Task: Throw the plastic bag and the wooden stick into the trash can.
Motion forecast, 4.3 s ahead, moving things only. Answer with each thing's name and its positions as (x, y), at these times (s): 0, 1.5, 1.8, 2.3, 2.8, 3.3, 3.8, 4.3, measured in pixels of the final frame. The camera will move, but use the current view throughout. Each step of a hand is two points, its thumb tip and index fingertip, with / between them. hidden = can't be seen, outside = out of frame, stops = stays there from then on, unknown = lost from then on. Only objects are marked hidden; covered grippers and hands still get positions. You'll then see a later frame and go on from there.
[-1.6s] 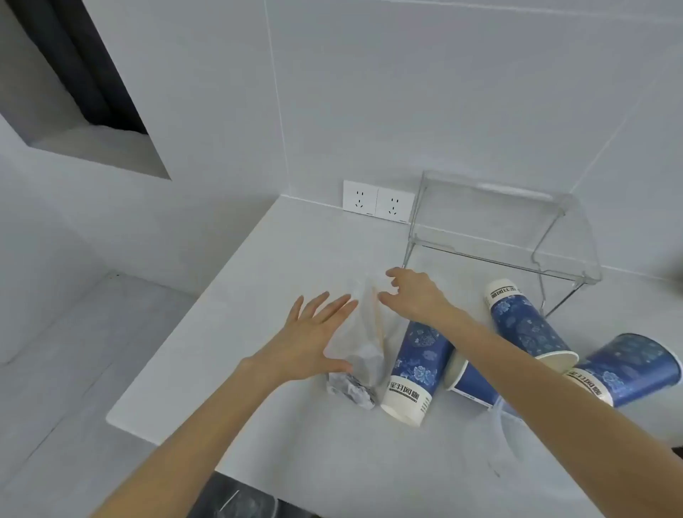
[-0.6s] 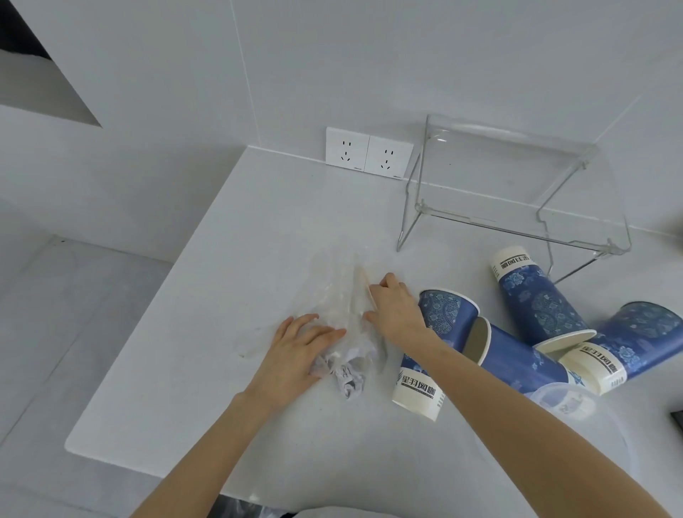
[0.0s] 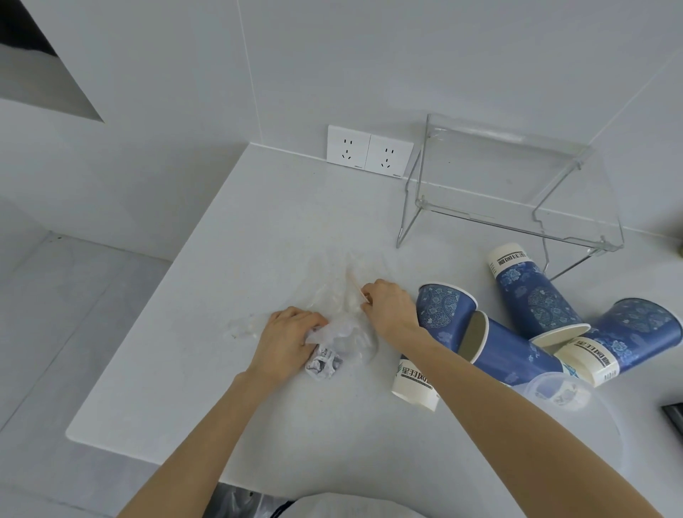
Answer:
crumpled clear plastic bag: (337, 318) outside outside outside (215, 499) (224, 482) stops
thin wooden stick: (355, 284) outside outside (195, 494) (233, 464) (232, 455) (240, 457) (243, 456)
left hand: (315, 335)/(325, 320) outside outside outside outside/(188, 512) (211, 500)/(204, 488) (214, 516)/(199, 498) outside
right hand: (367, 302)/(367, 300) outside outside outside (221, 481)/(223, 481) (227, 468)/(229, 473) (229, 474)/(226, 466) outside/(183, 486)

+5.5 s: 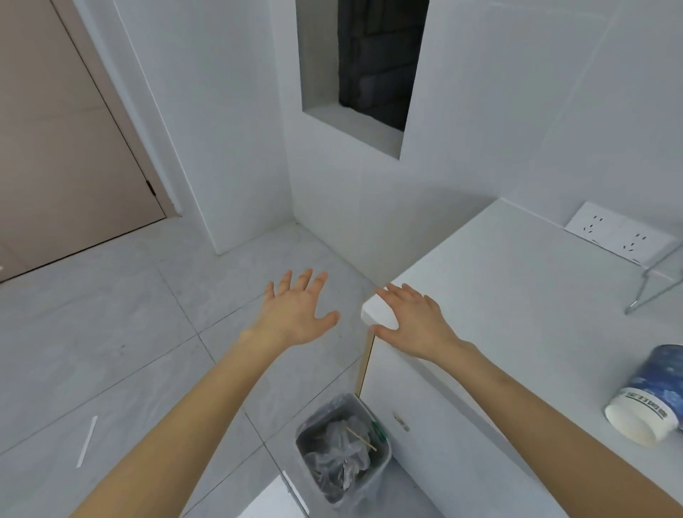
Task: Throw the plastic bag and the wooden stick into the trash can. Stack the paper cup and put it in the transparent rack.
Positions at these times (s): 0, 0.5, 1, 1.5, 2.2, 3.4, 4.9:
blue paper cup: (651, 395) (651, 395) (651, 395) (658, 390) (639, 386) (621, 347) outside
left hand: (341, 306)/(327, 264) (463, 297)/(449, 249) (680, 349)/(651, 295) outside/(678, 357) (682, 404)/(641, 370) (654, 375)/(624, 323) outside
right hand: (372, 320)/(378, 279) (500, 302)/(508, 261) outside outside outside outside outside

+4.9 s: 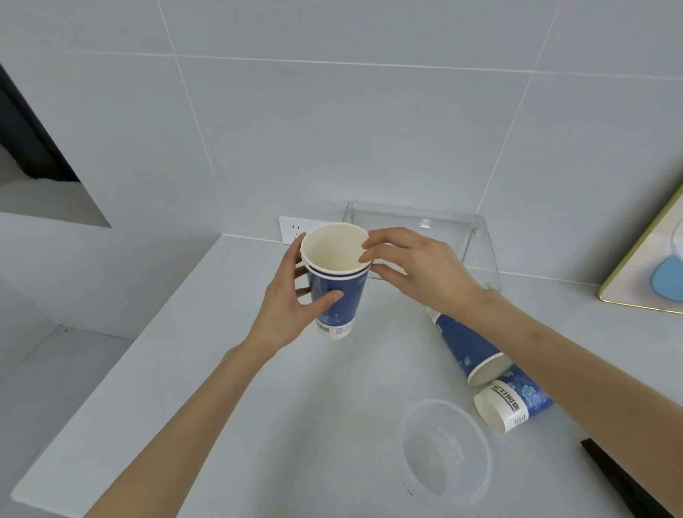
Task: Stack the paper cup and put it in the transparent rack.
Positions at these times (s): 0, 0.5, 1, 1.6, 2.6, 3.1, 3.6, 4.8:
blue paper cup: (336, 301) (374, 217) (368, 196) stops
blue paper cup: (336, 273) (376, 192) (369, 175) (368, 171) (366, 163) stops
blue paper cup: (470, 347) (470, 347) (470, 347) (470, 347) (470, 347) (470, 347) (552, 333) (525, 357)
blue paper cup: (516, 397) (516, 397) (516, 397) (516, 397) (516, 397) (516, 397) (522, 389) (487, 304)
left hand: (339, 292)/(306, 233) (377, 203)/(353, 156) (370, 180)/(352, 149) (369, 180)/(344, 143) (481, 310)/(479, 271) (490, 374)/(511, 329) (482, 377)/(503, 342) (463, 342)/(442, 300)
right hand: (374, 266)/(361, 265) (411, 181)/(402, 173) (399, 161)/(391, 155) (396, 172)/(387, 140) (540, 286)/(538, 244) (557, 357)/(559, 336) (558, 354)/(552, 354) (516, 308)/(502, 309)

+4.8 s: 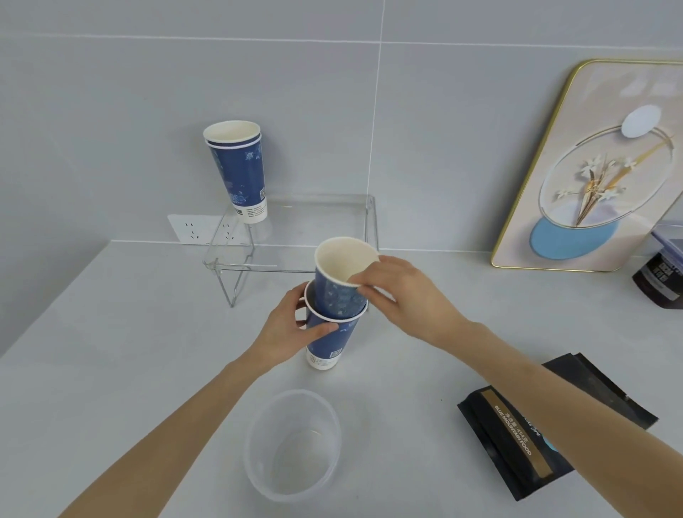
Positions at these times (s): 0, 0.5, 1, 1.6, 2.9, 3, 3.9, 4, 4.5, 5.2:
blue paper cup: (330, 336) (322, 340) (320, 343) (267, 303) (232, 202) (228, 205) (223, 210) (223, 209) (222, 202) (222, 202)
blue paper cup: (341, 283) (317, 314) (317, 320) (255, 273) (222, 171) (218, 172) stops
left hand: (335, 324)/(317, 283) (317, 331)/(295, 291) (300, 335)/(300, 318) (227, 282)/(230, 263) (203, 179)/(198, 157) (200, 178)/(195, 156) (195, 185)/(186, 150) (195, 188)/(184, 150) (184, 201)/(169, 152) (261, 420)/(270, 336)
right hand: (362, 285)/(355, 286) (347, 326)/(329, 288) (349, 333)/(334, 321) (281, 275)/(272, 265) (238, 175)/(233, 167) (235, 174)/(231, 166) (229, 180)/(217, 160) (228, 180)/(216, 157) (242, 205)/(228, 170) (319, 365)/(297, 323)

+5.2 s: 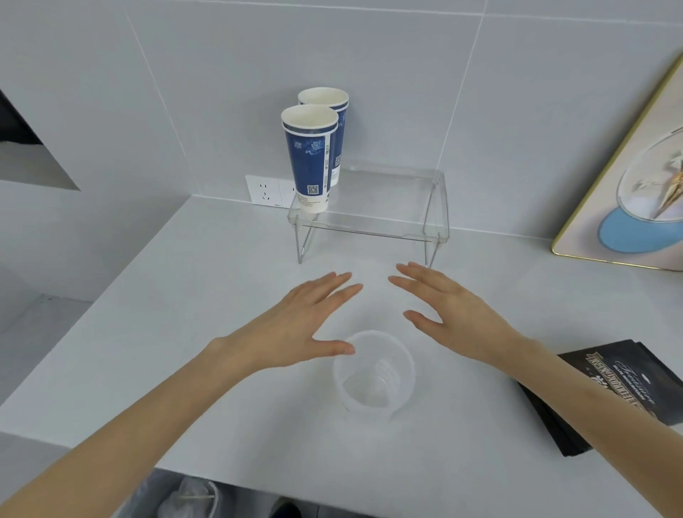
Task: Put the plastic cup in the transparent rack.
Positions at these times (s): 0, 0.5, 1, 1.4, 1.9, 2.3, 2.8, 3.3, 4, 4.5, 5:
translucent plastic cup: (374, 375) (374, 375) (374, 375) (374, 286) (384, 201) (381, 169) (374, 160) (371, 150) stops
left hand: (356, 343)/(365, 276) (381, 415)/(378, 327) (375, 382)/(370, 314) (365, 286)/(368, 270) (362, 191)/(372, 177) (373, 172)/(378, 138) (376, 165)/(378, 130) (374, 159)/(373, 126) (381, 159)/(376, 117) (390, 186)/(386, 146) (428, 226)/(424, 184)
right hand: (403, 307)/(387, 270) (420, 387)/(392, 362) (412, 349)/(404, 354) (415, 281)/(404, 276) (421, 188)/(411, 185) (407, 151)/(401, 148) (394, 146)/(388, 142) (388, 142)/(385, 134) (396, 152)/(393, 114) (420, 185)/(423, 147) (461, 238)/(466, 200)

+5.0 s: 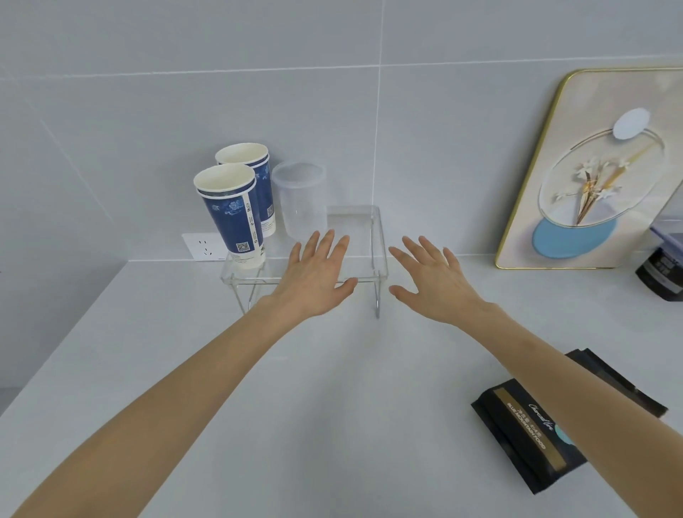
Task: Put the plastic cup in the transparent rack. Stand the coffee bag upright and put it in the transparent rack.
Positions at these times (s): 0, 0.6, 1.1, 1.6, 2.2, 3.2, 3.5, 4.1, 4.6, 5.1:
black coffee bag: (560, 419) (560, 419) (560, 419) (558, 415) (555, 410) (438, 344) (426, 332) (418, 320) (399, 280) (357, 162)
left hand: (354, 275)/(346, 231) (492, 348)/(466, 310) (558, 378)/(523, 347) (562, 390)/(528, 370) (532, 377)/(528, 383) (410, 337)/(397, 334) (399, 325)/(390, 325) (397, 332)/(386, 322) (366, 276)/(366, 277) (323, 161)/(322, 163)
right hand: (391, 281)/(391, 241) (517, 343)/(509, 305) (575, 365)/(570, 332) (588, 355)/(594, 373) (584, 333)/(584, 350) (423, 293)/(411, 292) (440, 291)/(439, 259) (446, 318)/(446, 321) (428, 268)/(424, 267) (383, 152)/(382, 158)

